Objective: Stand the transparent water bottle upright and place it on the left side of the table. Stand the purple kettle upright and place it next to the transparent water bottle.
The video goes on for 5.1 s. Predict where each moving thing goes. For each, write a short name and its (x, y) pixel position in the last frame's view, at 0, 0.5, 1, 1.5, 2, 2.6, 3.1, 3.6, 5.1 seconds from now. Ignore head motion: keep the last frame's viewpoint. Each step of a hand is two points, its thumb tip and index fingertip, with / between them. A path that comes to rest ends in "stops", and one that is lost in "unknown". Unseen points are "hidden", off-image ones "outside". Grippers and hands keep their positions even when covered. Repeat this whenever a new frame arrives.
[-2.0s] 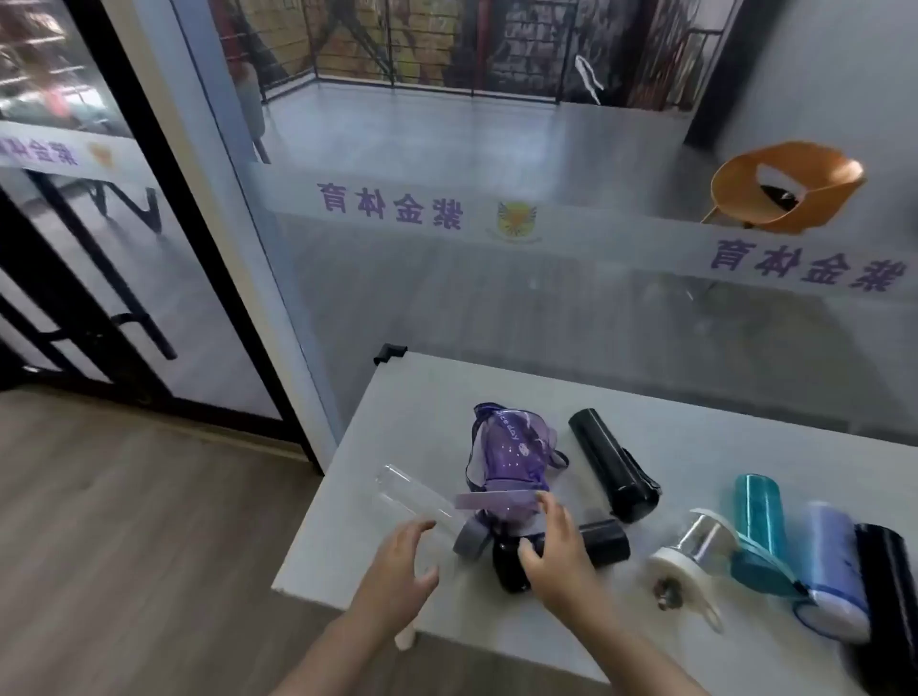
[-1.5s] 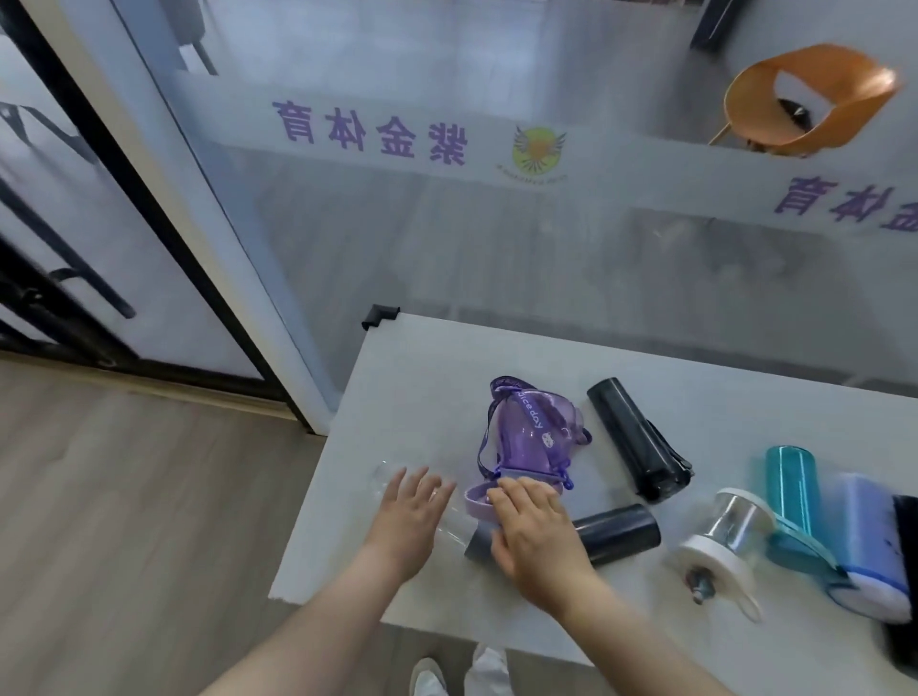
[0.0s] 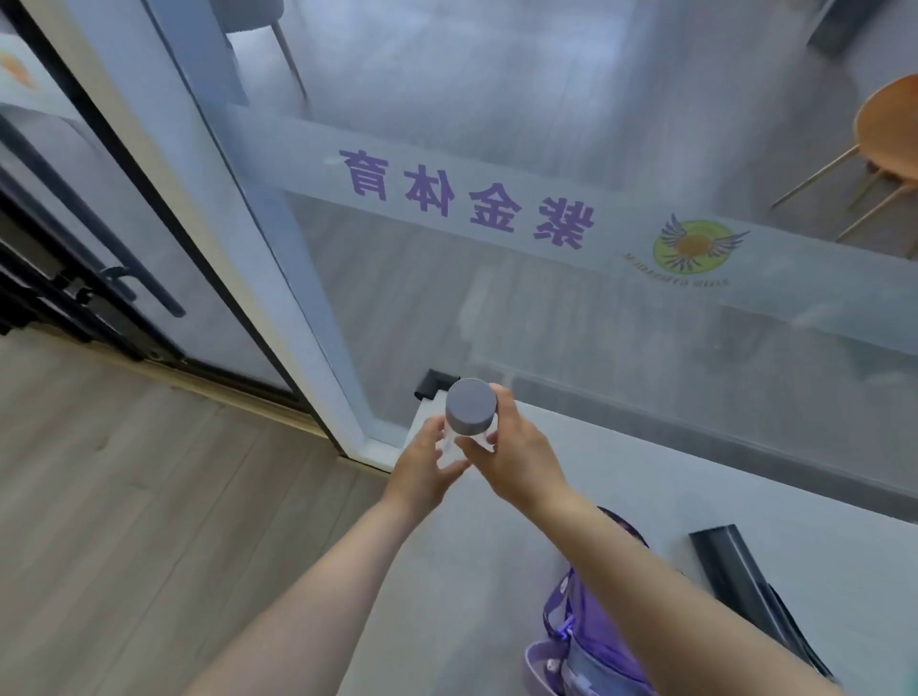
transparent bottle with gray cap: (466, 428) (471, 385) stops
purple kettle with strap: (602, 639) (602, 639) (602, 639) (602, 639) (615, 636) (615, 651) (631, 631) (615, 609) (570, 435)
left hand: (469, 461)/(458, 422) (463, 417)/(454, 394) (457, 447)/(442, 413) (504, 575)/(516, 553) outside/(558, 662) (570, 692)/(561, 653) (633, 680)/(600, 584) (639, 689)/(593, 559) (566, 463)/(523, 403)
right hand: (458, 435)/(481, 388) (461, 392)/(481, 346) (497, 418)/(524, 363) (672, 611)/(673, 563) outside/(679, 666) outside/(678, 648) (683, 618)/(662, 627) (672, 609)/(654, 598) (569, 466)/(605, 428)

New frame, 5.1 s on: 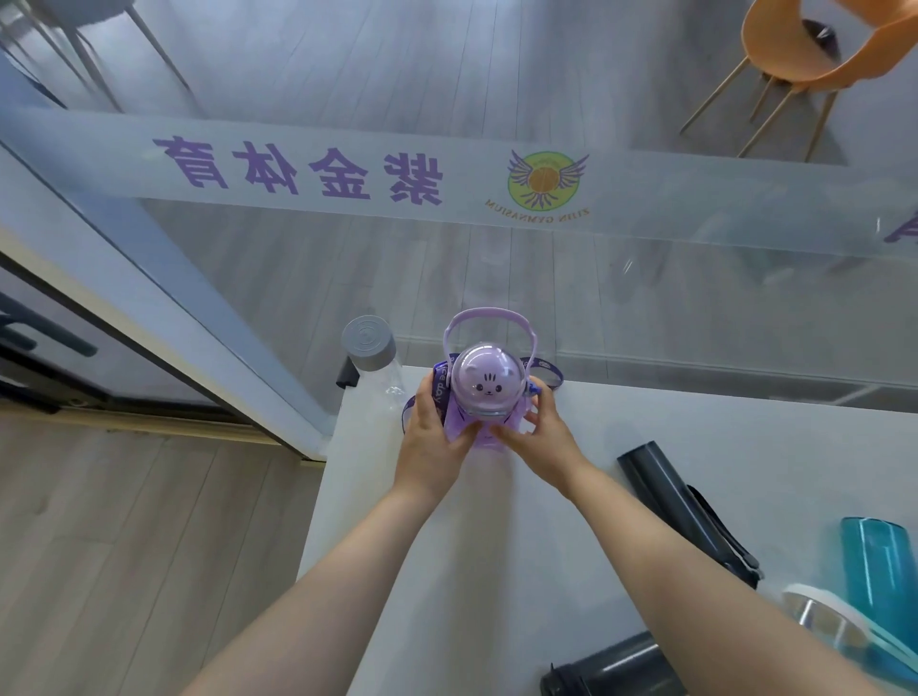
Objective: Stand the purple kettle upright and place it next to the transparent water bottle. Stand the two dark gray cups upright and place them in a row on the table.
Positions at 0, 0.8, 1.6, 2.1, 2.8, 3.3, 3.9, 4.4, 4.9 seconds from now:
dark gray cup with black lid: (620, 674) (620, 674) outside outside outside (688, 690) (661, 573) (617, 432) (604, 384)
left hand: (483, 421)/(434, 371) (535, 589)/(534, 551) outside/(573, 661) outside/(636, 682) outside/(705, 683) outside/(681, 667) (665, 603)/(643, 540) (618, 475)/(606, 433) (601, 428)/(592, 381)
right hand: (486, 423)/(515, 379) (673, 629)/(666, 578) outside/(691, 695) outside/(692, 673) outside/(662, 676) outside/(732, 660) (656, 621)/(674, 520) (606, 448)/(632, 375) (589, 394)/(618, 330)

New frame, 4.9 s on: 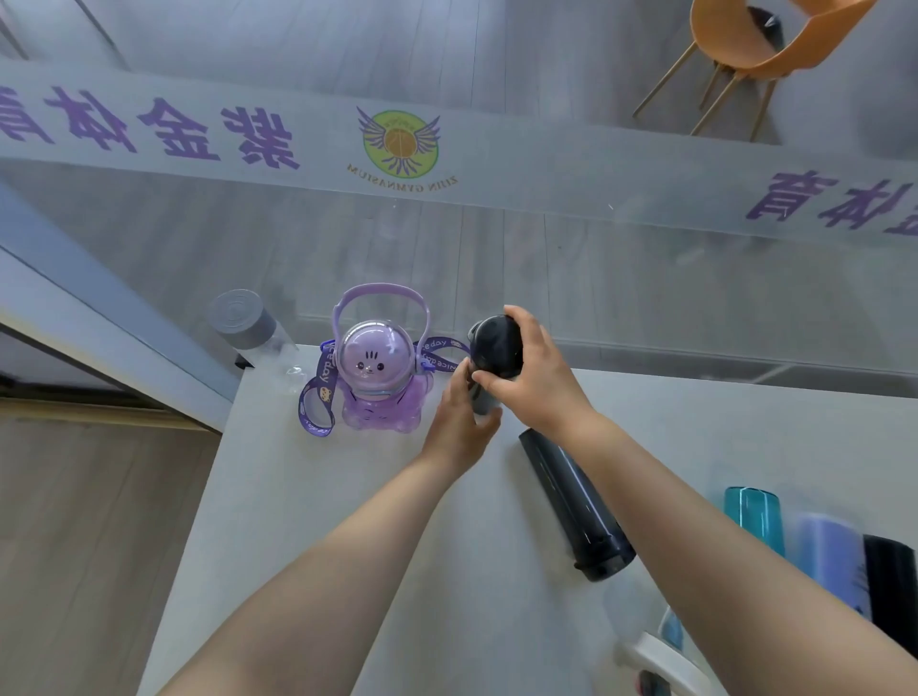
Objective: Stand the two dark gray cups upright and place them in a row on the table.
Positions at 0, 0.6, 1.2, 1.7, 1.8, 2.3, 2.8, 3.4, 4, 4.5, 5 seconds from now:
dark gray cup with wrist strap: (577, 502) (577, 502) (577, 502) (577, 502) (577, 502) (583, 500) (645, 522) (678, 494) (620, 397) (614, 373) (611, 372)
left hand: (496, 407)/(489, 360) (499, 421)/(484, 369) (490, 435)/(463, 380) (518, 526)/(510, 477) (534, 544)/(529, 493) (580, 577)/(578, 512) (632, 579)/(623, 510) (658, 518)/(636, 462) (628, 428)/(609, 393) (626, 406)/(620, 374) (634, 405)/(616, 377)
right hand: (474, 372)/(506, 307) (484, 388)/(520, 324) (505, 397)/(556, 332) (613, 529)/(640, 478) (606, 550)/(642, 496) (598, 569)/(617, 508) (689, 577)/(689, 504) (710, 533)/(725, 460) (643, 420)/(646, 352) (633, 391)/(639, 327) (629, 390)/(636, 324)

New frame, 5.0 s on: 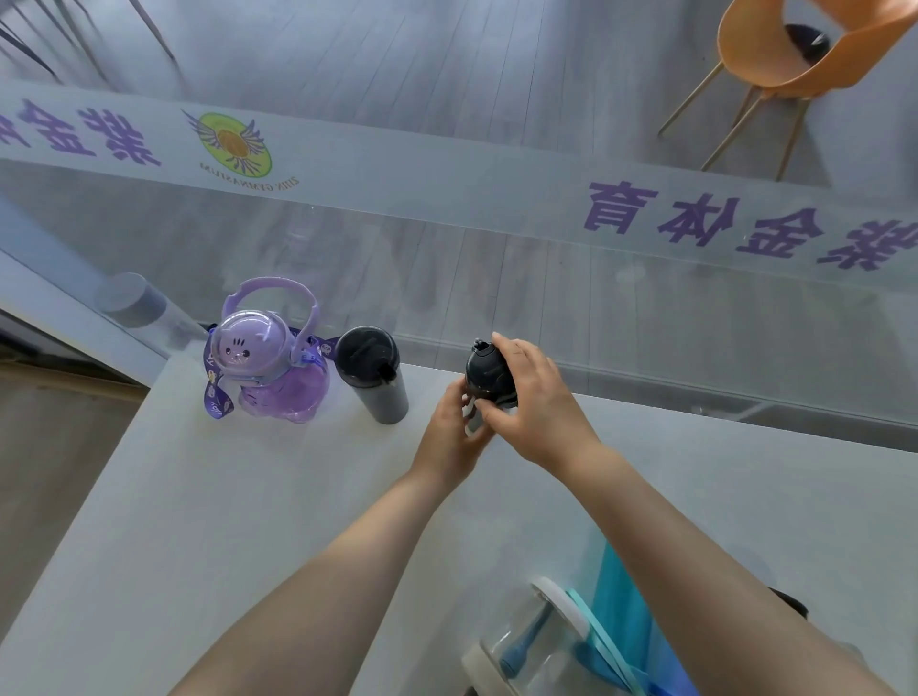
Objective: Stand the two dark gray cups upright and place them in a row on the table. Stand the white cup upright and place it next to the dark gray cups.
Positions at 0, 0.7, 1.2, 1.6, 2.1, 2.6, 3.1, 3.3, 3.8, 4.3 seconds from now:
clear cup with white lid and straw: (522, 643) (522, 643) (522, 645) (523, 650) (513, 684) (519, 667) (535, 638) (537, 635) (566, 540) (597, 438)
left hand: (502, 416)/(491, 386) (486, 483)/(458, 436) (504, 660)/(492, 611) outside/(479, 644) outside outside/(515, 661) outside/(536, 612) outside/(534, 617) (586, 590)/(561, 519) (606, 474)/(596, 419)
right hand: (480, 397)/(496, 332) (536, 484)/(562, 416) (586, 687)/(594, 621) outside/(557, 694) outside (564, 691)/(558, 659) outside/(570, 638) outside/(584, 603) (559, 583)/(604, 508) (589, 466)/(625, 418)

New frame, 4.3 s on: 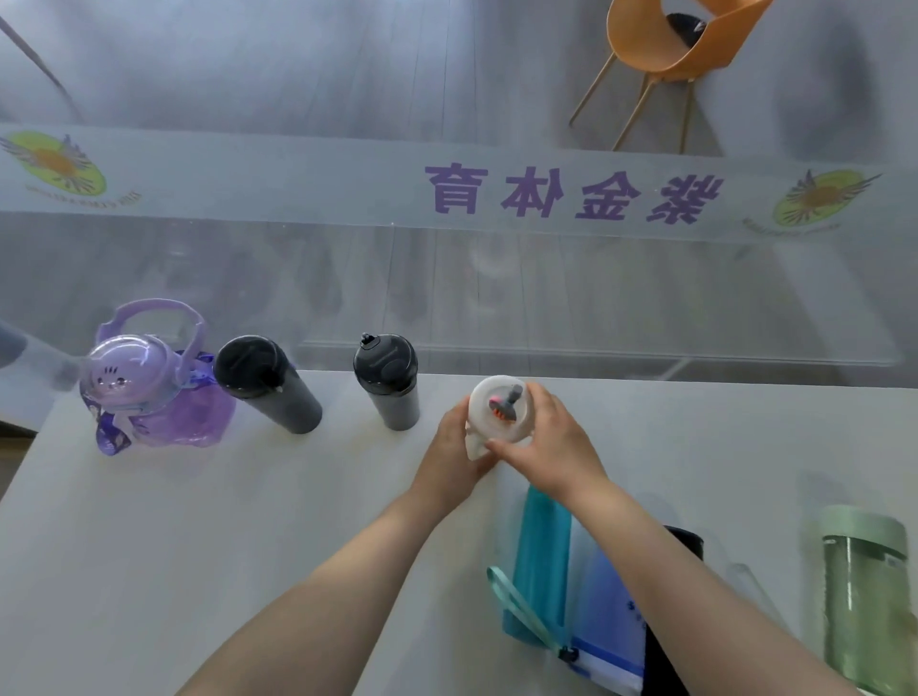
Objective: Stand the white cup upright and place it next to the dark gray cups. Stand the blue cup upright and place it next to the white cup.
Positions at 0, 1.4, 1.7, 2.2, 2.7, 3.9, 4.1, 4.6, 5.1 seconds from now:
clear cup with white lid and straw: (499, 413) (494, 393) stops
teal blue cup with strap: (541, 564) (541, 564) (541, 564) (545, 566) (533, 576) (584, 561) (595, 550) (593, 522) (606, 442)
left hand: (508, 446)/(493, 395) (483, 469)/(454, 422) (500, 528)/(489, 490) (526, 593)/(513, 557) (521, 604)/(509, 567) (600, 616)/(576, 533) (604, 588)/(575, 528) (598, 558)/(564, 504) (602, 483)/(575, 439)
right hand: (486, 440)/(519, 390) (538, 438)/(574, 385) (559, 531)/(583, 476) (562, 628)/(554, 554) (563, 603)/(516, 546) (591, 604)/(575, 541) (629, 581)/(591, 516) (602, 562)/(610, 481) (613, 463)/(626, 398)

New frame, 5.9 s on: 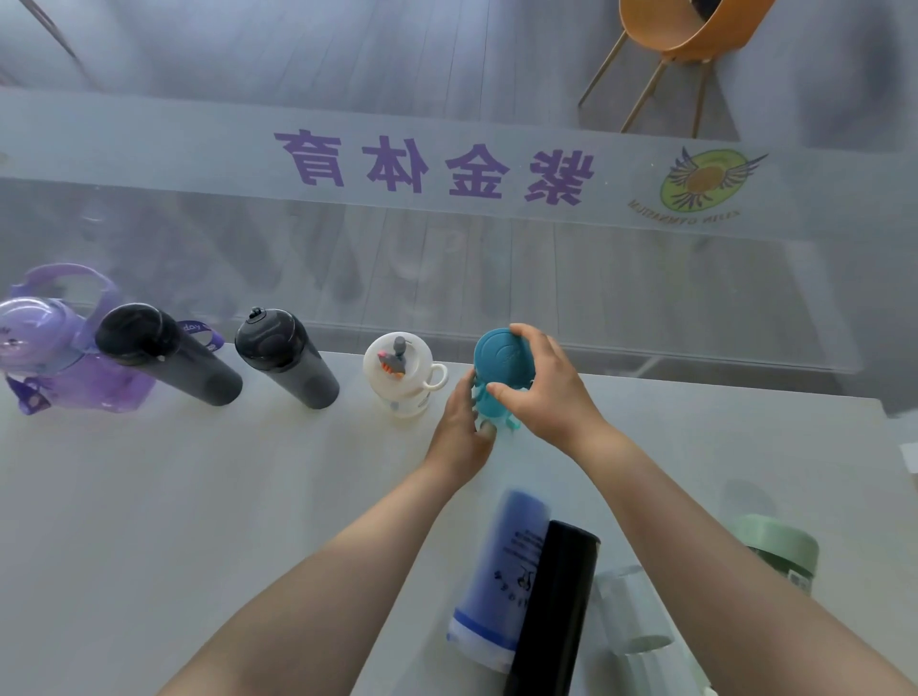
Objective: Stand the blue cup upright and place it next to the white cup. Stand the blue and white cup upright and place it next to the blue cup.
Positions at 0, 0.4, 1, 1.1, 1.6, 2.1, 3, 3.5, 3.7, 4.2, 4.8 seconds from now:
blue and white cup: (501, 577) (501, 577) (501, 577) (501, 577) (501, 557) (507, 558) (495, 558) (510, 516) (539, 483) (586, 415) (582, 375)
left hand: (483, 428)/(479, 373) (490, 433)/(476, 372) (483, 464)/(475, 415) (485, 481)/(484, 439) (505, 584)/(479, 542) (535, 641)/(472, 578) (522, 647)/(459, 584) (540, 599)/(491, 537) (556, 553)/(528, 502) (574, 469)/(568, 430) (572, 429)/(558, 380)
right hand: (492, 381)/(512, 326) (502, 388)/(513, 328) (551, 433)/(568, 374) (560, 463)/(571, 408) (552, 636)/(535, 569) (589, 660)/(556, 595) (525, 613)/(494, 550) (526, 586)/(528, 514) (540, 550)/(555, 481) (576, 459)/(604, 419) (574, 412)/(600, 372)

